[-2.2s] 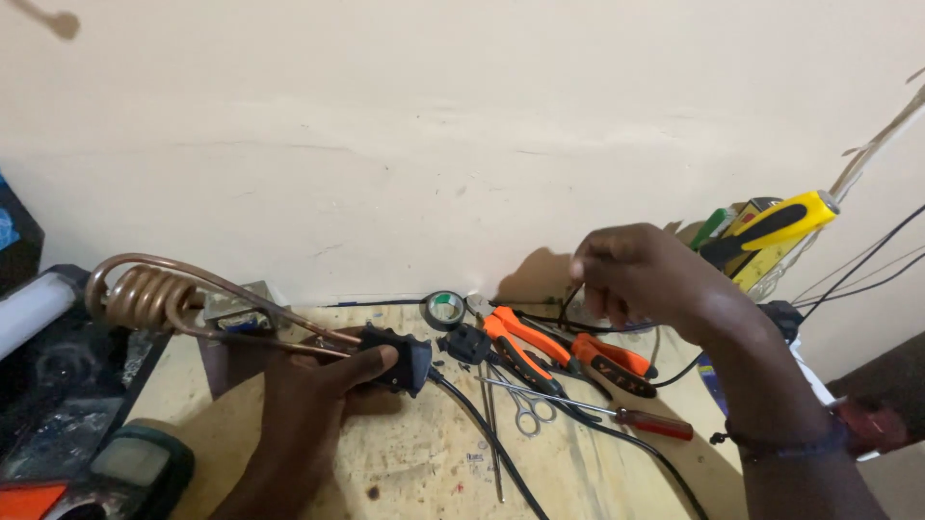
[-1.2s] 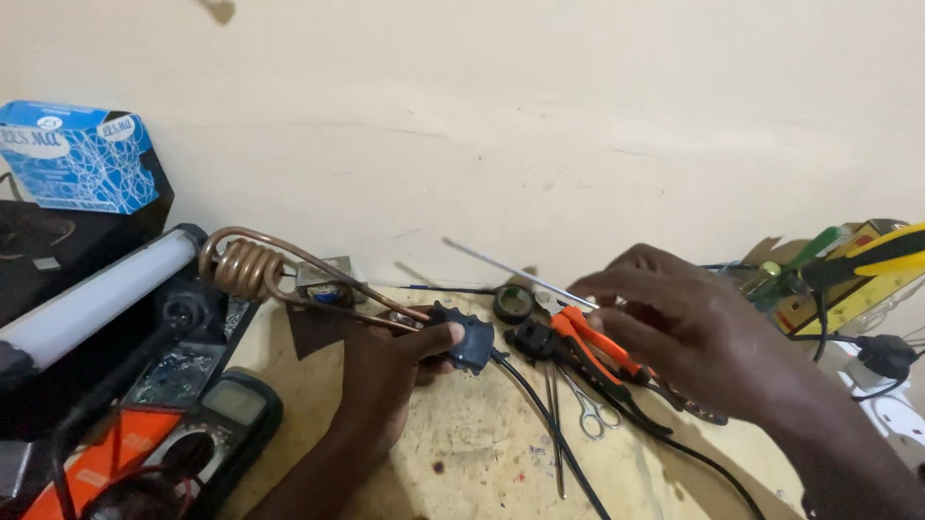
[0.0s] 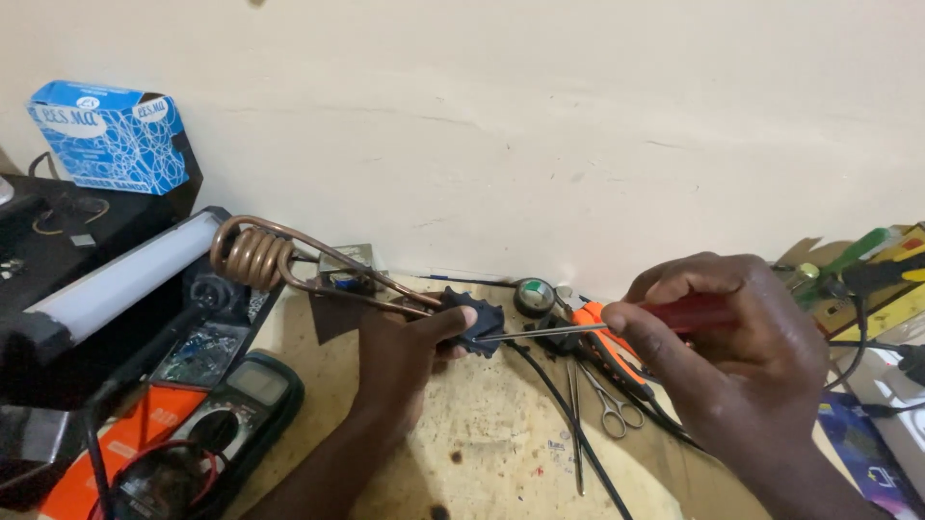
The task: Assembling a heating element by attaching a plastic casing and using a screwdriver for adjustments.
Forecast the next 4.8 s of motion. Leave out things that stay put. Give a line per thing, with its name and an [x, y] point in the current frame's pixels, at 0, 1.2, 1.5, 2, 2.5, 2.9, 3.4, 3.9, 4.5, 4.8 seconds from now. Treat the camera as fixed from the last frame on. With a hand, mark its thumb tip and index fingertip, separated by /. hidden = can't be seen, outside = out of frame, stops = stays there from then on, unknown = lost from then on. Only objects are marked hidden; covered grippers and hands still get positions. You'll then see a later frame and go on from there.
copper coil immersion heater with cord: [358, 282] [359, 280] [358, 277] [362, 280] [384, 284] [398, 286] [399, 289] [399, 290] [385, 285] [381, 281]
black plastic casing cover: [473, 322] [472, 323] [473, 321] [475, 323] [480, 324] [483, 336] [483, 340] [488, 342] [495, 338] [494, 337]
red-handled screwdriver: [600, 326] [580, 321] [582, 318] [585, 322] [674, 277] [579, 345] hidden hidden hidden [634, 365]
left hand: [471, 309]/[457, 311] [473, 315]/[456, 315] [473, 313]/[461, 315] [474, 312]/[459, 319] [459, 309]/[459, 305] [458, 322]/[470, 306] [458, 325]/[474, 304] [466, 327]/[480, 303] [478, 325]/[471, 309] [491, 327]/[479, 321]
right hand: [614, 309]/[656, 301] [602, 334]/[590, 248] [616, 311]/[601, 250] [640, 321]/[594, 264] [723, 260]/[715, 251] [625, 341]/[598, 349] [538, 383]/[543, 424] [537, 381]/[570, 408] [536, 379]/[572, 385] [485, 382]/[506, 314]

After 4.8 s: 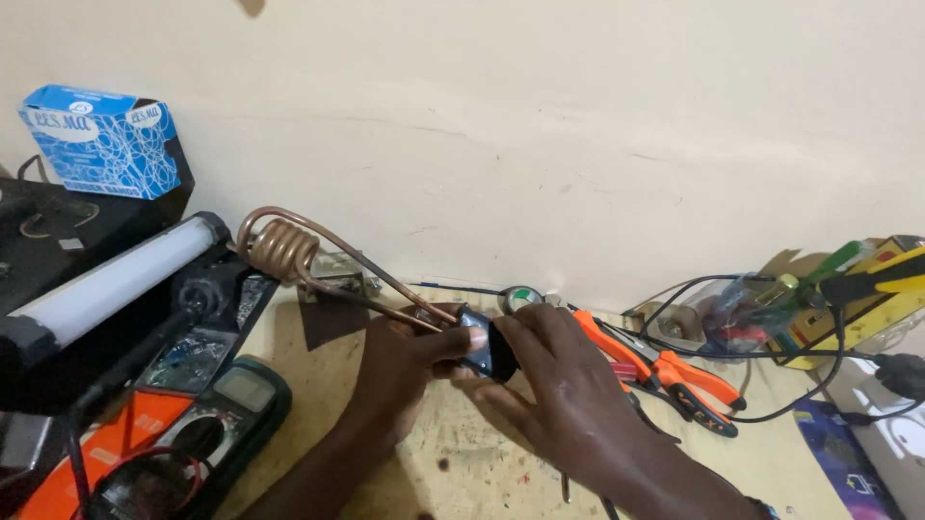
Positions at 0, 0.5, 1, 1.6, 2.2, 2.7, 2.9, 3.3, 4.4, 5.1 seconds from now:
red-handled screwdriver: [619, 370] [619, 370] [551, 362] [576, 320] [591, 303] [594, 298] [593, 300] [589, 312] [590, 313] [607, 314]
left hand: [481, 333]/[469, 327] [467, 312]/[465, 331] [464, 306]/[468, 316] [457, 303]/[461, 309] [460, 306]/[461, 317] [457, 305]/[463, 312] [459, 306]/[462, 315] stops
right hand: [475, 386]/[495, 320] [473, 387]/[493, 319] [582, 415]/[557, 408] [621, 327]/[608, 313] [652, 283]/[643, 255] [661, 276]/[649, 252] [655, 283]/[646, 254] [638, 316]/[637, 287] [609, 336]/[623, 273] [644, 316]/[641, 294]

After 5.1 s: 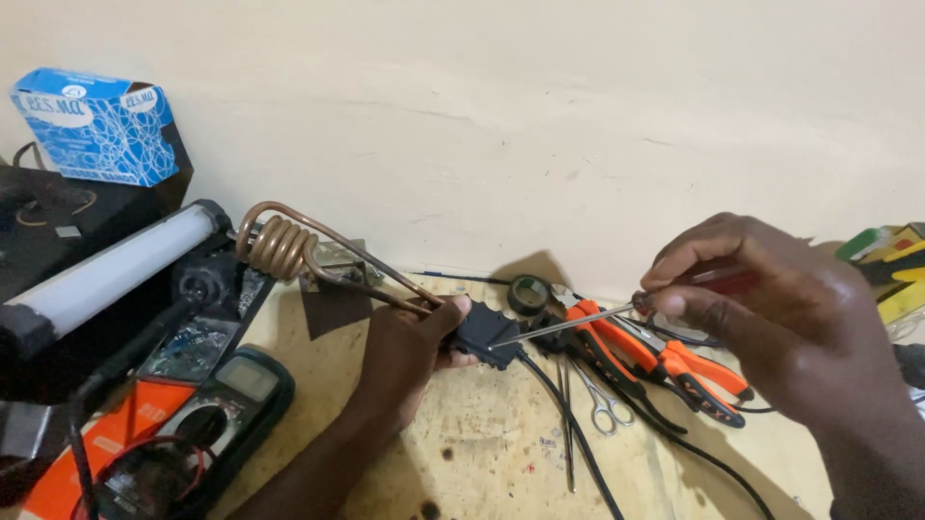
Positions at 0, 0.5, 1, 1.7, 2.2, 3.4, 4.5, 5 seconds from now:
black plastic casing cover: [487, 334] [485, 331] [488, 329] [496, 371] [472, 432] stops
red-handled screwdriver: [624, 308] [580, 399] [604, 446] stops
right hand: [656, 309]/[653, 286] [606, 376]/[597, 377] [481, 369]/[492, 308] [520, 408]/[505, 351] [540, 370]/[547, 348] [536, 341]/[526, 336] [520, 339]/[496, 311] [519, 337]/[502, 313]

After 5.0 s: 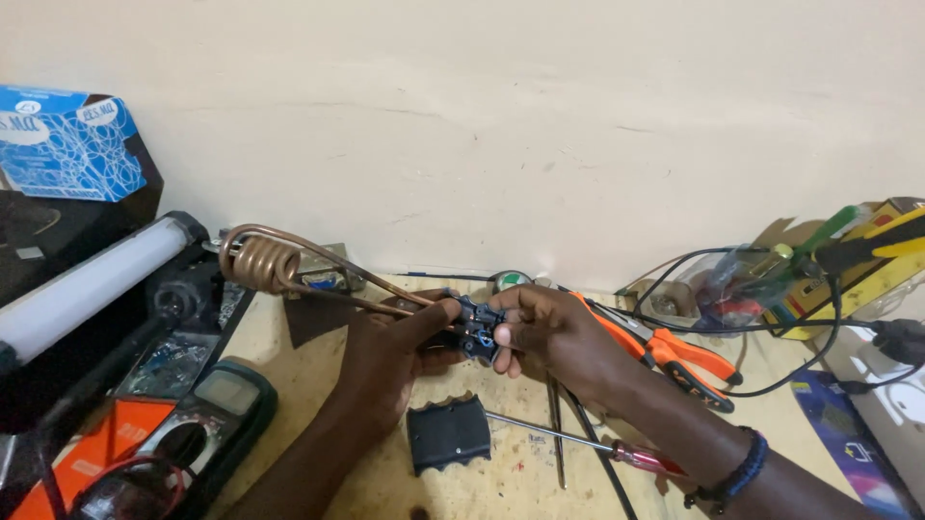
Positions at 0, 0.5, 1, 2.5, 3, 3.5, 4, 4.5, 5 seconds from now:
black plastic casing cover: [448, 435] [448, 435] [448, 435] [448, 435] [448, 435] [448, 435] [448, 435] [434, 440] [431, 450]
right hand: [500, 332]/[483, 309] [500, 343]/[475, 312] [493, 353]/[477, 312] [494, 354]/[481, 328] [534, 349]/[505, 311] [515, 344]/[506, 335] [515, 339]/[509, 328] [451, 453]/[447, 429] [470, 471]/[443, 417]

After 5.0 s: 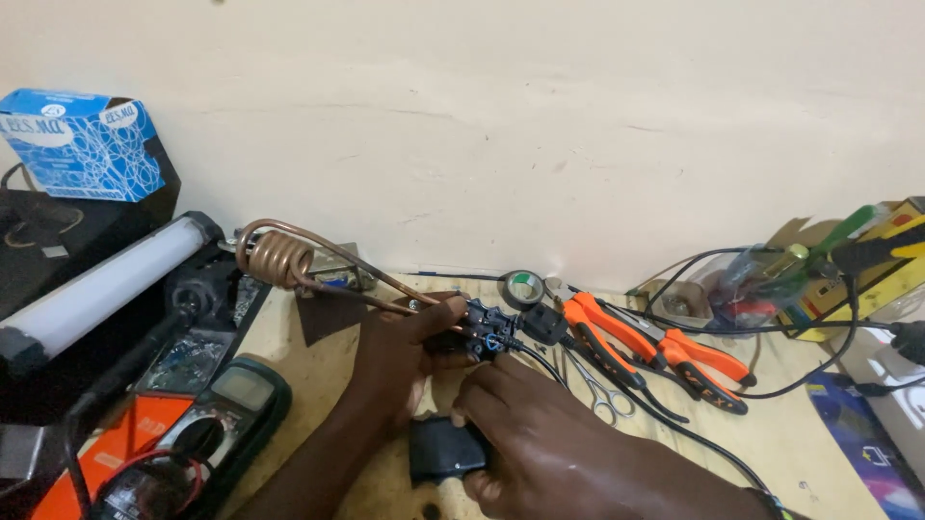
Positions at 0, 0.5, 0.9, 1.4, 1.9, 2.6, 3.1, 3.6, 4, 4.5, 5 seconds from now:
black plastic casing cover: [447, 449] [499, 328] [479, 327] [479, 329] [480, 329] [490, 334] [491, 334] [487, 332] [488, 336] [491, 332] [496, 332]
left hand: [461, 300]/[460, 299] [457, 294]/[460, 301] [450, 286]/[457, 299] [454, 290]/[457, 302] [455, 292]/[462, 302] [484, 317]/[472, 312] [459, 299]/[464, 301] [461, 296]/[465, 305] [469, 309]/[476, 311] [480, 323]/[471, 305] [480, 329]/[474, 298]
right hand: [484, 471]/[458, 417] [524, 364]/[518, 310] [472, 371]/[491, 308] [477, 370]/[486, 304] [493, 360]/[493, 316] [490, 369]/[503, 339] [484, 364]/[501, 308] [484, 371]/[494, 320] [486, 374]/[492, 326] [499, 361]/[500, 316] [507, 355]/[515, 338]

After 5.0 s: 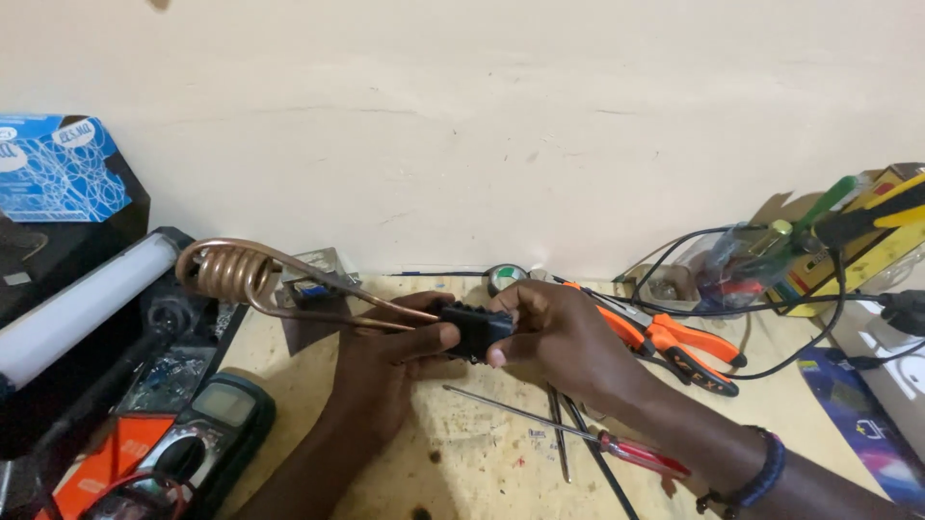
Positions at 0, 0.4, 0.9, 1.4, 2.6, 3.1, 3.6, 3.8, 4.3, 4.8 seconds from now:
left hand: [455, 330]/[451, 298] [444, 314]/[445, 296] [432, 303]/[434, 300] [426, 293]/[435, 297] [437, 295]/[443, 310] [443, 300]/[448, 311] [456, 318]/[450, 314] [458, 317]/[452, 313] [434, 304]/[432, 302] [456, 314]/[452, 303]
right hand: [487, 354]/[494, 336] [486, 352]/[491, 333] [480, 371]/[474, 298] [458, 362]/[471, 301] [475, 365]/[469, 303] [478, 369]/[470, 310] [479, 371]/[469, 310] [471, 375]/[470, 308] [521, 293]/[504, 301] [485, 326]/[490, 330]

